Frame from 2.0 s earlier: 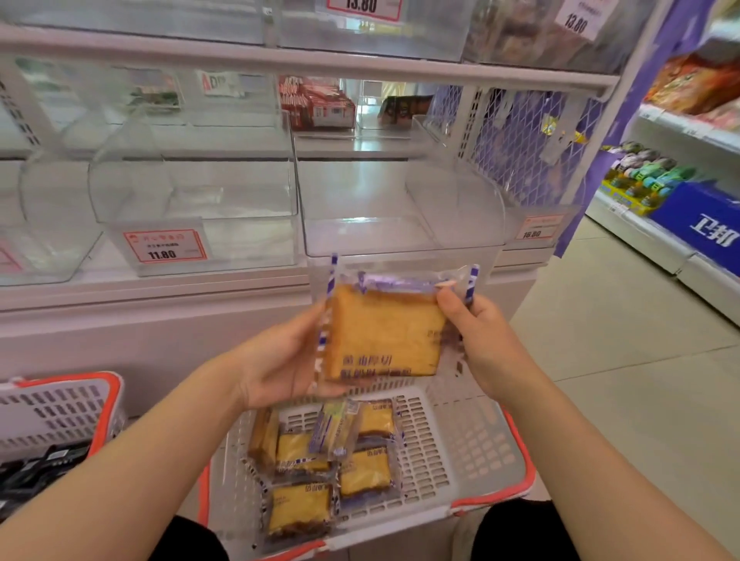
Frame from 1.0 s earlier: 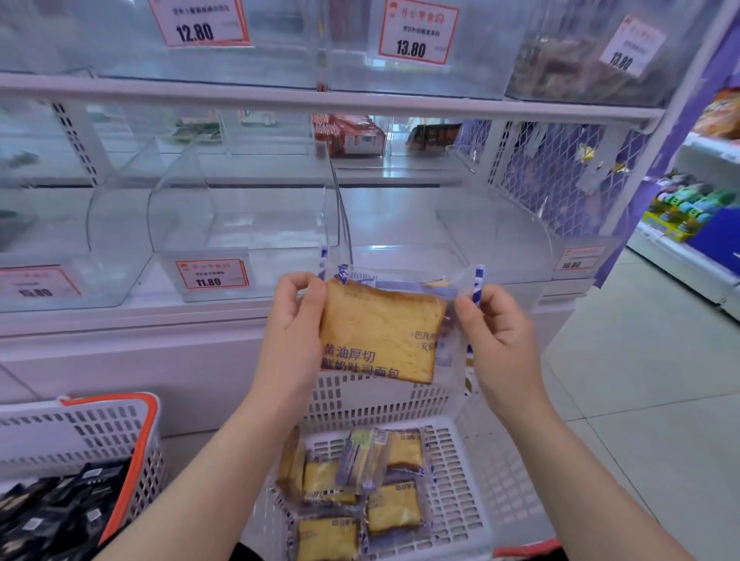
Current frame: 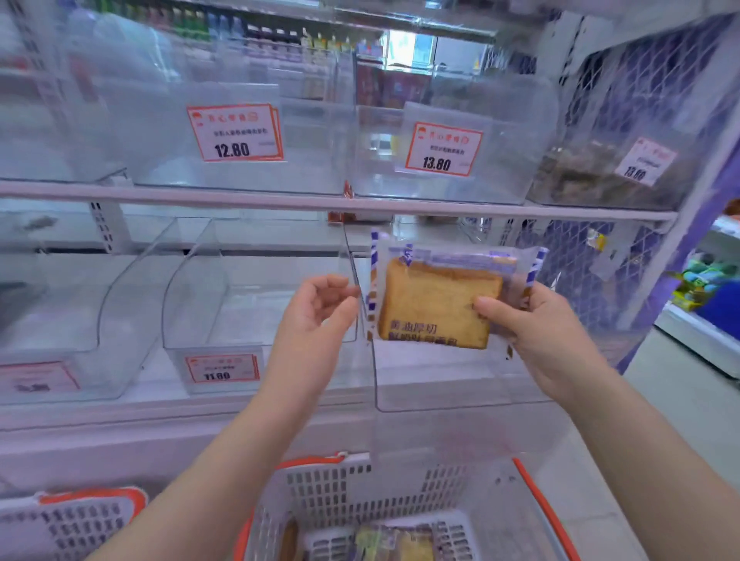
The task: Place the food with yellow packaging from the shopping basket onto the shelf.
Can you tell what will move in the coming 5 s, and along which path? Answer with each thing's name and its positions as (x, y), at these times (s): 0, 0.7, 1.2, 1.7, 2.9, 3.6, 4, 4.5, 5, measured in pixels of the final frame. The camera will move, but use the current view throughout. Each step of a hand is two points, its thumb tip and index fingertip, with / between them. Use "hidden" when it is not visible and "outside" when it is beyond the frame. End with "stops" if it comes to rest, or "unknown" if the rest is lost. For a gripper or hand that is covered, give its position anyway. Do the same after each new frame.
yellow toast packet: (442, 301) (394, 307) stops
yellow toast packet: (377, 544) (377, 544) (377, 544) (377, 544) outside (391, 541) (413, 478) (396, 506) (383, 518)
left hand: (351, 300)/(352, 287) (380, 321)/(371, 304) (346, 374)/(356, 374) outside outside (386, 544)/(371, 509) (394, 482)/(347, 412) (386, 544)/(391, 501) (371, 545)/(374, 492)
right hand: (471, 305)/(473, 283) (407, 304)/(414, 298) (436, 347)/(429, 351) outside outside/(435, 557) outside/(444, 551) (434, 517)/(427, 485) (462, 498)/(453, 488) (439, 531)/(445, 473)

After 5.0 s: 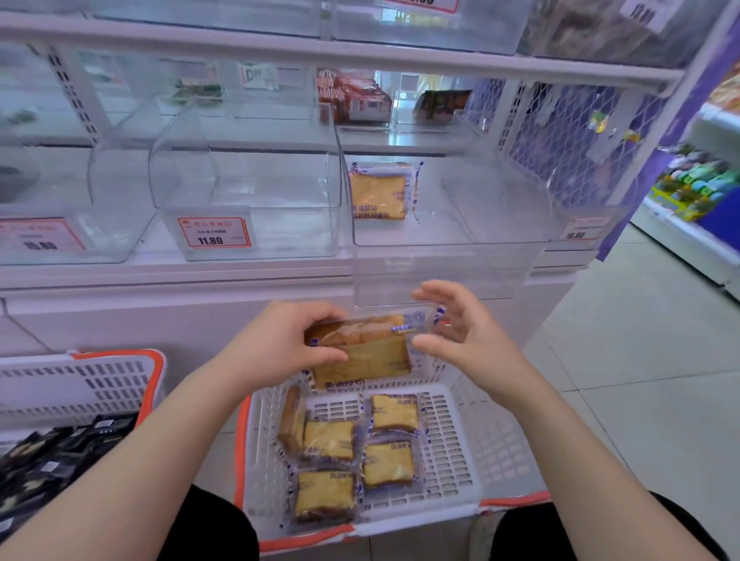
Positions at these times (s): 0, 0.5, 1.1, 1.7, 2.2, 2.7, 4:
yellow toast packet: (363, 350) (374, 322) (448, 151) (396, 208) (384, 202) stops
yellow toast packet: (325, 494) (325, 494) (325, 494) (325, 494) (325, 494) (325, 494) (346, 442)
left hand: (349, 355)/(352, 319) (316, 275)/(321, 288) (340, 160)/(336, 151) (366, 200)/(349, 158) (333, 226)/(335, 206) (325, 430)/(320, 423) (333, 445)/(329, 438)
right hand: (406, 340)/(414, 297) (418, 318)/(419, 302) (469, 152)/(471, 132) (405, 203)/(420, 198) (413, 188)/(409, 188) (386, 395)/(385, 398) (362, 450)/(366, 450)

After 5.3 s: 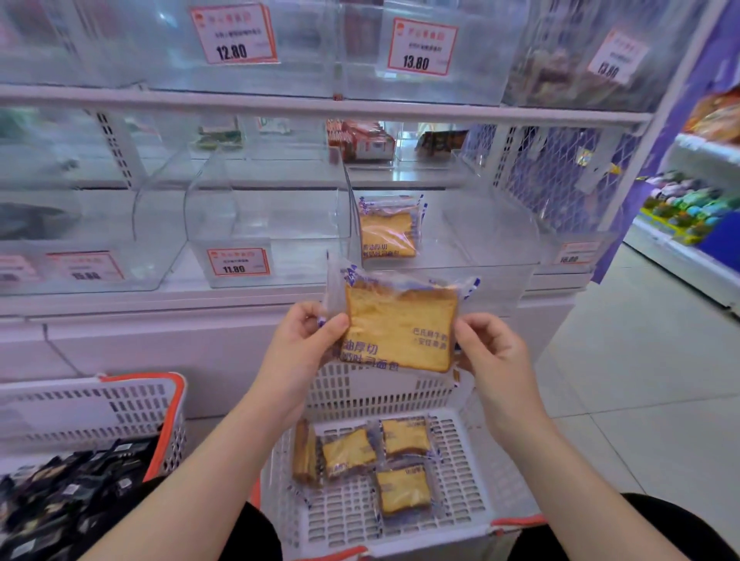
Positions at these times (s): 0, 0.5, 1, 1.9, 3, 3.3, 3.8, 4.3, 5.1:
yellow toast packet: (399, 326) (391, 329) (393, 238) (406, 241) (396, 237) stops
yellow toast packet: (305, 452) (305, 452) (305, 452) (305, 452) (305, 452) (305, 452) (303, 440) (404, 432) (402, 388)
left hand: (342, 318)/(333, 318) (324, 287)/(321, 298) (337, 174)/(323, 181) (375, 233)/(363, 207) (321, 427)/(320, 429) (310, 464)/(314, 434) (314, 452)/(325, 449) (375, 444)/(385, 427) (385, 358)/(388, 348)
right hand: (452, 320)/(448, 331) (459, 307)/(455, 315) (439, 240)/(455, 207) (423, 235)/(425, 230) (389, 423)/(387, 428) (380, 469)/(381, 480) (382, 475)/(380, 486) (404, 415)/(385, 422) (406, 388)/(403, 358)

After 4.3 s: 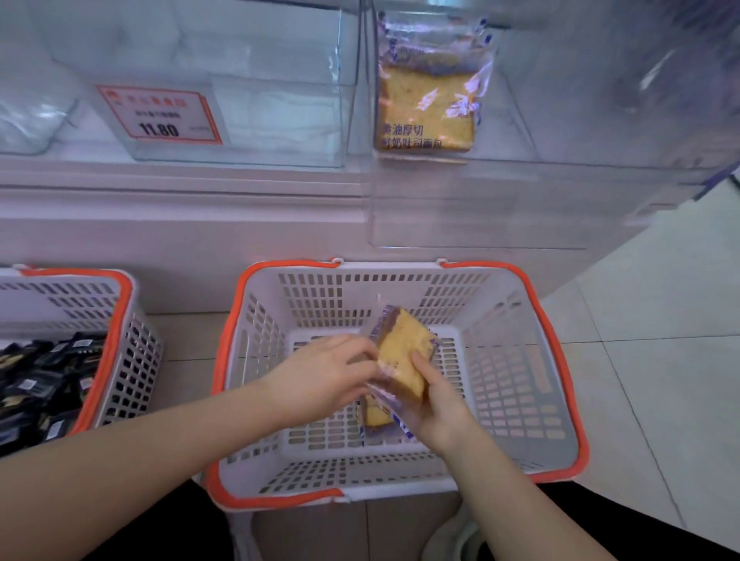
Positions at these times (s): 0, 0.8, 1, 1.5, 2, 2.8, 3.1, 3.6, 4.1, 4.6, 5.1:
yellow toast packet: (401, 357) (414, 336) (435, 332) (443, 244) (478, 75) (441, 142) (437, 137) (441, 131) stops
yellow toast packet: (377, 413) (377, 413) (377, 413) (377, 413) (377, 413) (377, 413) (377, 413) (377, 413) (377, 413) (382, 392) (406, 418)
left hand: (367, 392)/(382, 373) (395, 315)/(403, 303) (402, 263)/(399, 270) (334, 146)/(331, 150) outside (404, 111)/(380, 19) (389, 114)/(381, 59) (347, 293)/(360, 292) (333, 418)/(336, 425) (346, 405)/(352, 406) (416, 409)/(431, 365)
right hand: (406, 354)/(382, 357) (422, 355)/(423, 310) (446, 329)/(460, 296) (560, 236)/(571, 247) (552, 92)/(588, 38) (466, 133)/(481, 137) (473, 126)/(483, 131) (432, 342)/(430, 352) (411, 429)/(412, 410) (413, 407)/(417, 415) (436, 428)/(432, 418)

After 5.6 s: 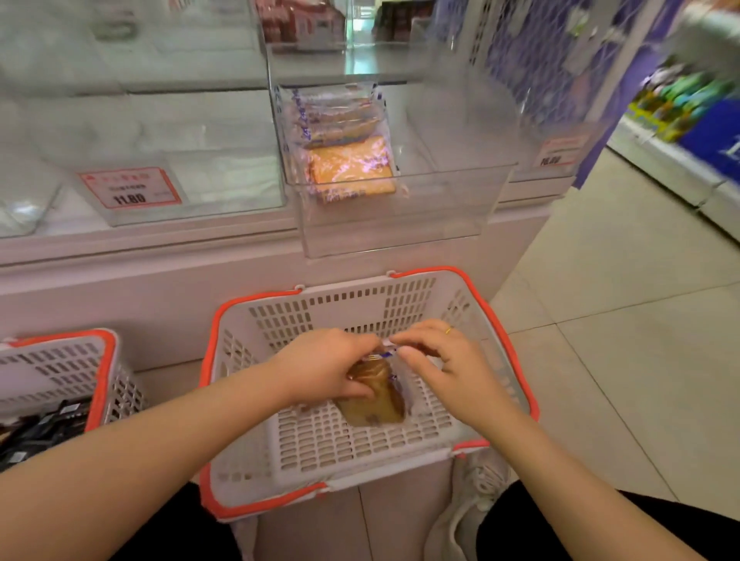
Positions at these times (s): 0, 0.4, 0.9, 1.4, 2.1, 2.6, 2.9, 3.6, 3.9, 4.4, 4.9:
yellow toast packet: (349, 168) (349, 168) (349, 168) (349, 168) (349, 168) (356, 128) (344, 142) (367, 130) (358, 132) (343, 136) (343, 136)
yellow toast packet: (372, 391) (376, 381) (392, 303) (357, 231) (428, 35) (370, 165) (364, 178) (349, 178) (351, 184) stops
left hand: (376, 388)/(380, 349) (377, 363)/(361, 335) (339, 253)/(338, 259) (325, 246)/(323, 210) (303, 29)/outside (351, 109)/(347, 112) (385, 129)/(367, 120) (358, 156)/(360, 120) (372, 138)/(365, 144) (326, 373)/(318, 365) (291, 413)/(284, 422)
right hand: (400, 347)/(389, 340) (386, 298)/(390, 301) (472, 277)/(458, 270) (461, 217)/(464, 230) (459, 89)/(468, 47) (396, 179)/(412, 161) (394, 204)/(406, 187) (380, 176)/(407, 171) (415, 157)/(410, 144) (365, 361)/(371, 361) (385, 388)/(382, 392)

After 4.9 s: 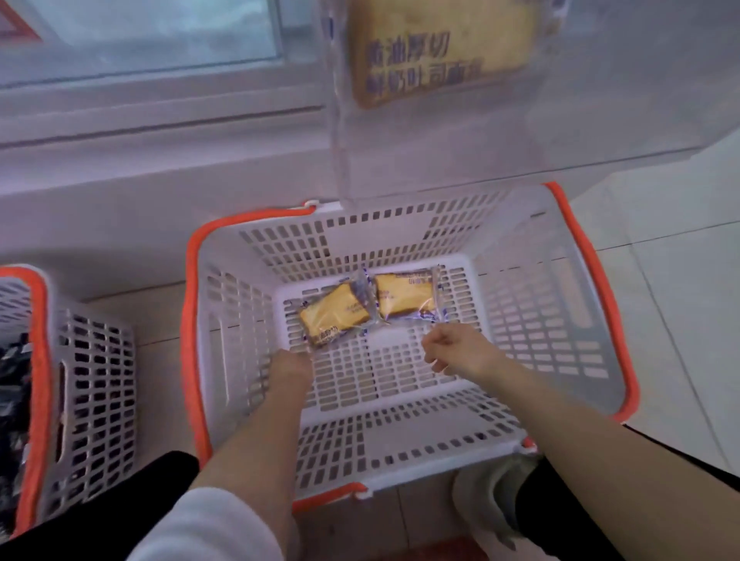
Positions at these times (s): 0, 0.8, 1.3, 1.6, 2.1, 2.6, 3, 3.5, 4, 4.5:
yellow toast packet: (445, 44) (445, 44) (445, 44) (445, 44) (445, 44) (445, 44) (445, 44) (445, 44) outside (345, 28)
yellow toast packet: (333, 313) (373, 317) (388, 334) (387, 357) (422, 377) (433, 348) hidden outside (496, 72) (442, 73)
left hand: (304, 355)/(297, 361) (349, 351)/(347, 351) (337, 343)/(342, 345) (327, 346)/(331, 353) (348, 359)/(354, 353) (289, 280)/(328, 316) unknown
right hand: (427, 345)/(425, 353) (423, 323)/(415, 342) (434, 339)/(429, 344) (424, 384)/(421, 377) (497, 334)/(506, 348) (539, 312)/(553, 313) unknown

